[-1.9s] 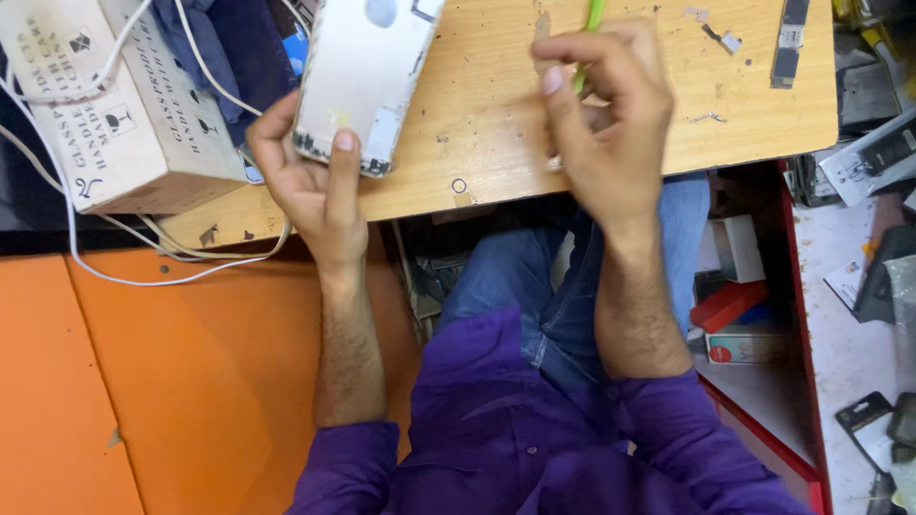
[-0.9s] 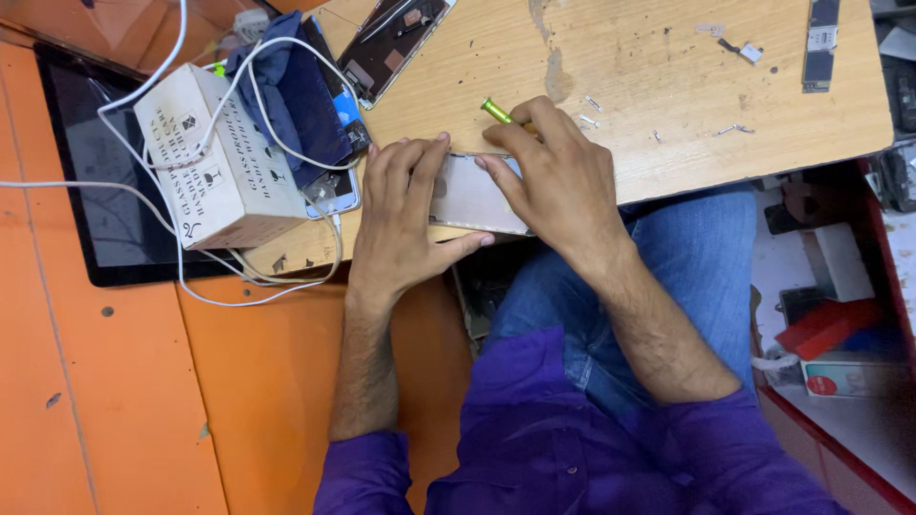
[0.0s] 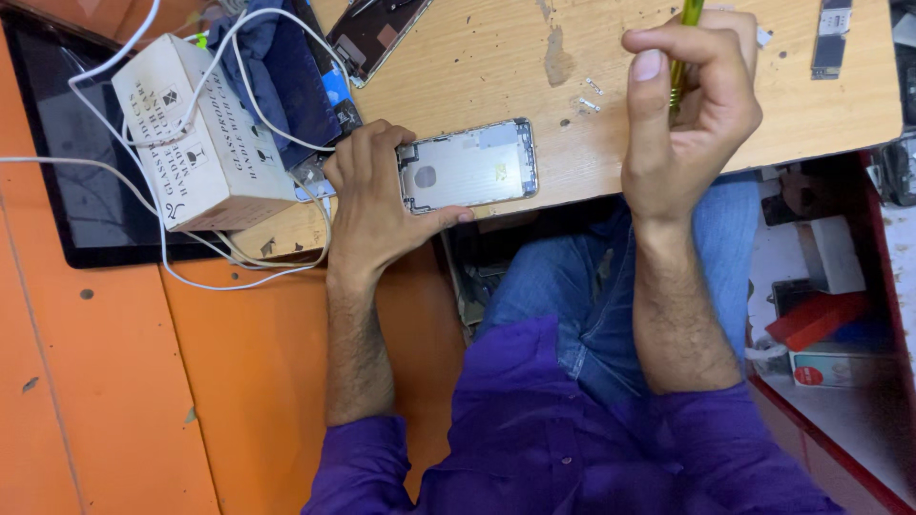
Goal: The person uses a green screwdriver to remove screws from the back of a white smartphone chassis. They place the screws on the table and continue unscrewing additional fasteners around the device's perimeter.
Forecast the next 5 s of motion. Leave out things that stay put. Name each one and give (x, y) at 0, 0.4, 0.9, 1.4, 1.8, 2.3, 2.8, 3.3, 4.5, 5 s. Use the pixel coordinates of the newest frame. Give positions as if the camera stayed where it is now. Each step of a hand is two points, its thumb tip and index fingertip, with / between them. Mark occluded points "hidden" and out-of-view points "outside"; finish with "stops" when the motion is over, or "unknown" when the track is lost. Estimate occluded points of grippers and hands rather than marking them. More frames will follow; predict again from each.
silver smartphone chassis: (467, 167) (464, 167) (457, 167) (447, 164) (446, 163) (446, 161) (449, 163) (462, 148) (499, 131) (499, 131)
green screwdriver: (683, 50) (528, 94) (586, 71) (494, 154) (489, 150) (488, 147) (493, 146) (716, 35) (872, 113) (838, 103)
left hand: (476, 224)/(408, 137) (474, 222)/(404, 143) (457, 223)/(393, 137) (421, 225)/(381, 134) (424, 221)/(376, 134) (420, 219)/(376, 130) (434, 213)/(387, 122) (441, 196)/(396, 101) (496, 85)/(474, 72) (501, 80)/(480, 66)
right hand: (647, 54)/(638, 46) (508, 118)/(500, 109) (556, 74)/(554, 76) (488, 191)/(494, 169) (490, 187)/(493, 171) (485, 186)/(494, 172) (490, 186)/(501, 172) (680, 98)/(684, 89) (821, 116)/(843, 99) (797, 107)/(821, 87)

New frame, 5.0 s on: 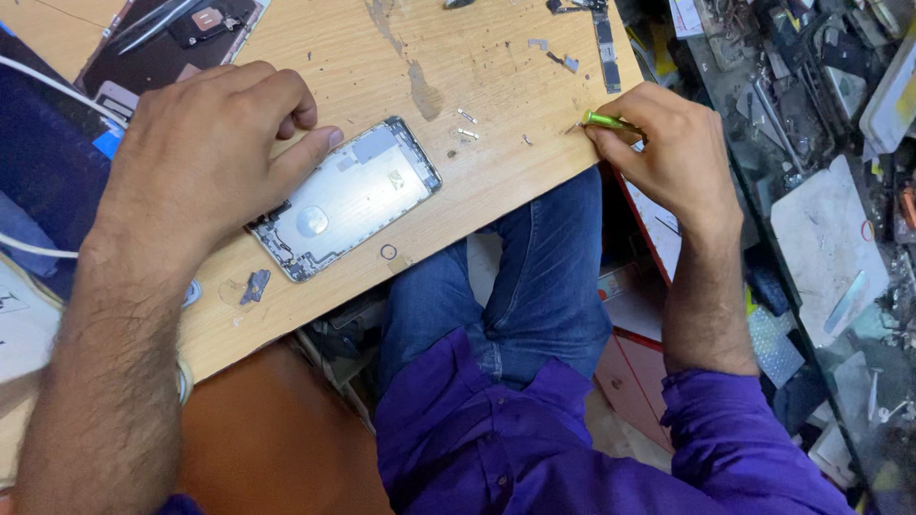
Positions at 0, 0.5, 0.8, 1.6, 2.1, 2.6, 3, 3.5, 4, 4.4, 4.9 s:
green screwdriver: (617, 124) (611, 114) (634, 104) (614, 114) (617, 111) (631, 98) (396, 46) (389, 57) (408, 81) (406, 95) (572, 141)
left hand: (331, 141)/(292, 126) (330, 138)/(289, 127) (332, 136)/(290, 124) (332, 137)/(294, 124) (333, 136)/(295, 124) (341, 127)/(307, 124) (345, 138)/(315, 103) (306, 110)/(293, 85) (299, 95)/(295, 78) (305, 119)/(302, 105) (283, 120)/(268, 113)
right hand: (592, 130)/(602, 113) (593, 125)/(605, 110) (607, 116)/(621, 102) (598, 127)/(603, 111) (597, 125)/(602, 104) (598, 94)/(608, 95) (373, 79)/(391, 85) (360, 87)/(364, 83) (340, 78)/(359, 70) (352, 91)/(367, 86) (544, 130)/(550, 132)

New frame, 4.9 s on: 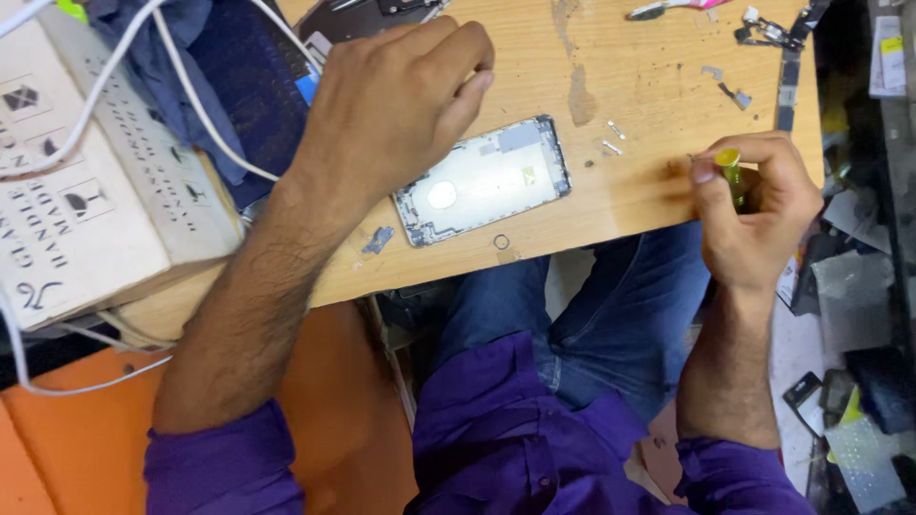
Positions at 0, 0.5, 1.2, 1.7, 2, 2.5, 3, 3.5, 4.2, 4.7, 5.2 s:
silver smartphone chassis: (481, 182) (481, 182) (481, 182) (471, 180) (466, 184) (460, 170) (457, 172) (446, 183) (453, 189) stops
green screwdriver: (733, 177) (774, 176) (771, 176) (598, 252) (523, 245) (478, 266) (523, 258) (567, 243) (474, 32) (530, 61) (722, 348)
left hand: (479, 80)/(470, 69) (488, 91)/(460, 80) (501, 81)/(448, 95) (471, 134)/(438, 108) (442, 143)/(419, 138) (417, 157)/(380, 154) (432, 105)/(433, 58) (431, 73)/(411, 50) (400, 35)/(387, 13) outside/(390, 7) outside
right hand: (705, 159)/(712, 163) (758, 172)/(770, 168) (760, 167)/(769, 159) (579, 240)/(580, 222) (516, 244)/(510, 210) (476, 272)/(466, 238) (506, 262)/(499, 227) (547, 237)/(535, 217) (480, 51)/(480, 21) (543, 64)/(546, 37) (711, 338)/(725, 334)

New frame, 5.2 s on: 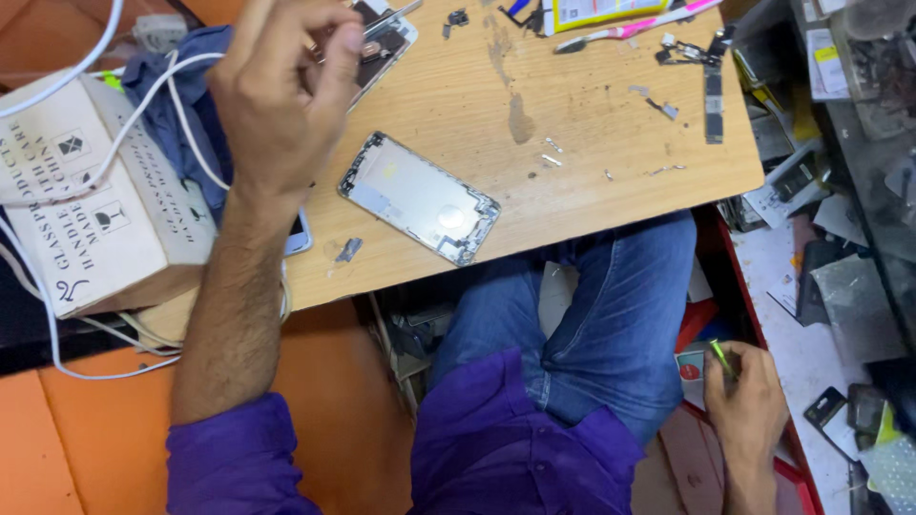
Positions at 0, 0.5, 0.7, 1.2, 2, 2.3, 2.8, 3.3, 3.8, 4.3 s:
silver smartphone chassis: (419, 199) (419, 199) (419, 199) (418, 196) (443, 119) (464, 96) (469, 101) stops
green screwdriver: (723, 359) (664, 325) (719, 345) (646, 322) (641, 319) (697, 270) (596, 161) (587, 159) stops
left hand: (341, 38)/(340, 32) (621, 383)/(585, 378) (605, 427)/(654, 391) (392, 233)/(409, 125) (429, 133)/(408, 85) (449, 117)/(424, 68) (456, 117)/(431, 76) (460, 120)/(433, 78) (459, 125)/(432, 83) (455, 117)/(431, 83)
right hand: (710, 349)/(725, 344) (647, 301)/(658, 291) (704, 319)/(717, 314) (619, 298)/(633, 293) (620, 305)/(623, 296) (669, 246)/(676, 242) (617, 158)/(579, 150) (612, 155)/(574, 152) (618, 155)/(579, 154) (611, 152)/(576, 151)

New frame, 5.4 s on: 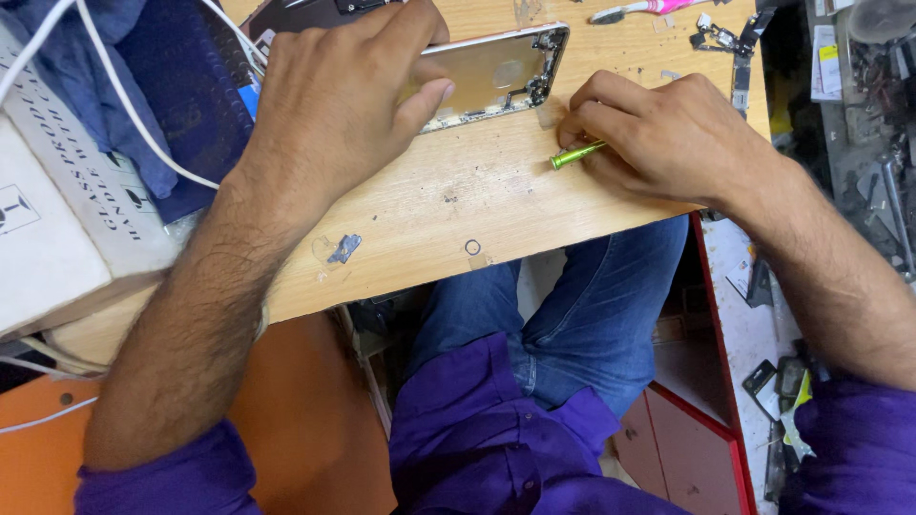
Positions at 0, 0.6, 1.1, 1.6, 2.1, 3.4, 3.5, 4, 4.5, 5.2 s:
silver smartphone chassis: (479, 80) (475, 67) (472, 54) (471, 52) (468, 69) (460, 83) (464, 85) (480, 84) (481, 83) (459, 92)
green screwdriver: (582, 152) (528, 98) (500, 99) (496, 116) (467, 147) (646, 115) (698, 125) (699, 137) (663, 131) (563, 67)
left hand: (448, 89)/(425, 43) (437, 84)/(437, 68) (448, 103)/(436, 72) (454, 106)/(432, 76) (421, 102)/(417, 90) (412, 107)/(417, 97) (406, 108)/(417, 99) (428, 115)/(430, 103) (431, 112)/(430, 96) (428, 128)/(416, 98)
right hand: (589, 149)/(579, 136) (526, 104)/(528, 87) (487, 103)/(497, 82) (475, 102)/(484, 85) (459, 134)/(458, 115) (609, 144)/(592, 92) (691, 146)/(654, 100) (636, 150)/(723, 103) (611, 152)/(732, 128) (507, 107)/(650, 37)

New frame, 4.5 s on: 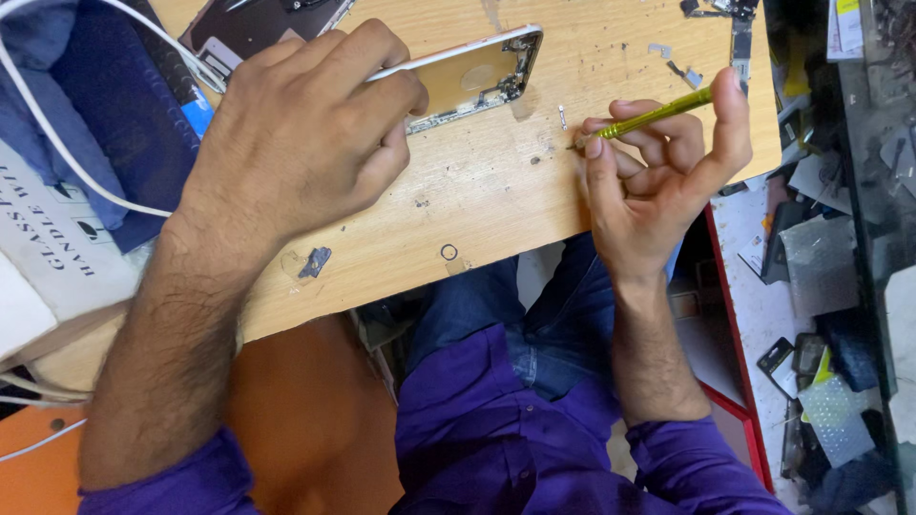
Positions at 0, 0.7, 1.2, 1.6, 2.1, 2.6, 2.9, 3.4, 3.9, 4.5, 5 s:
silver smartphone chassis: (449, 83) (426, 96) (420, 88) (420, 87) (421, 88) (424, 89) (423, 88) (419, 88) (397, 96) (404, 97) (403, 91)
green screwdriver: (655, 114) (539, 56) (502, 66) (489, 76) (478, 80) (481, 81) (479, 82) (432, 99) (402, 95) (406, 93) (409, 97)
left hand: (399, 119)/(396, 103) (398, 136)/(381, 106) (388, 144)/(365, 140) (378, 143)/(355, 136) (376, 144)/(353, 137) (378, 142)/(353, 135) (380, 144)/(355, 137) (380, 143)/(355, 137) (383, 150)/(370, 144) stops
right hand: (602, 138)/(731, 111) (481, 107)/(634, 14) (446, 107)/(561, 33) (436, 110)/(542, 38) (428, 109)/(526, 44) (430, 109)/(527, 44) (431, 110)/(524, 44) (413, 120)/(456, 54) (400, 75)/(409, 38) (396, 64)/(417, 22) (385, 62)/(376, 14)

